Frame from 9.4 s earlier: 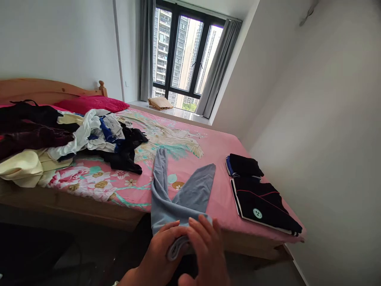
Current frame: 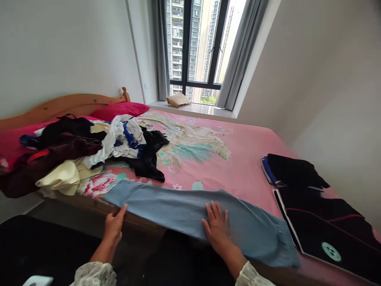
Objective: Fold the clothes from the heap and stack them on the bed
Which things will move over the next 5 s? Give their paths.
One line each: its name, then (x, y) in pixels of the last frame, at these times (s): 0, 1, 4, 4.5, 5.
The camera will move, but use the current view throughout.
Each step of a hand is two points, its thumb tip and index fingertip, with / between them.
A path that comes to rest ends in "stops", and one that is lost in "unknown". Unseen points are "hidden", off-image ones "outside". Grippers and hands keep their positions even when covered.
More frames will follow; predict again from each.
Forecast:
light blue trousers: (193, 214) (176, 207) (231, 220) stops
right hand: (206, 219)/(208, 206) (183, 216)/(187, 201) unknown

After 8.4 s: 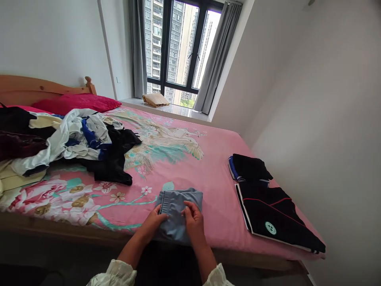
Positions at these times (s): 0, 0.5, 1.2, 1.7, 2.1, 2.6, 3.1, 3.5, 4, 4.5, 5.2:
light blue trousers: (177, 213) (181, 212) (178, 210) (183, 214) (194, 192) (182, 205) (181, 208) (179, 208) (182, 209) (186, 209) (185, 206)
left hand: (170, 213)/(172, 206) (181, 210)/(188, 203) (201, 218)/(204, 202) (180, 219)/(183, 201) unknown
right hand: (185, 208)/(184, 203) (175, 230)/(175, 213) (197, 235)/(196, 224) (196, 220)/(195, 214) (181, 190)/(188, 174) (198, 204)/(193, 200) (191, 193)/(188, 187) (187, 189)/(190, 183) (205, 207)/(209, 200) (203, 193)/(199, 191) (189, 198)/(188, 189)

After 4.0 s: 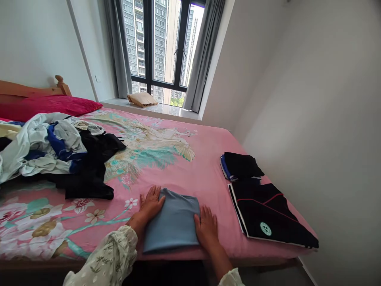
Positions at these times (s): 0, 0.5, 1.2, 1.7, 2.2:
light blue trousers: (173, 221) (176, 221) (175, 219) (174, 223) (179, 234)
left hand: (163, 197)/(160, 188) (169, 227)/(170, 207) (173, 221)/(176, 206) (154, 228)/(151, 216) (163, 238)/(164, 233)
right hand: (198, 215)/(202, 206) (195, 200)/(191, 198) (179, 209)/(177, 199) (207, 255)/(206, 250) (196, 258)/(177, 250)

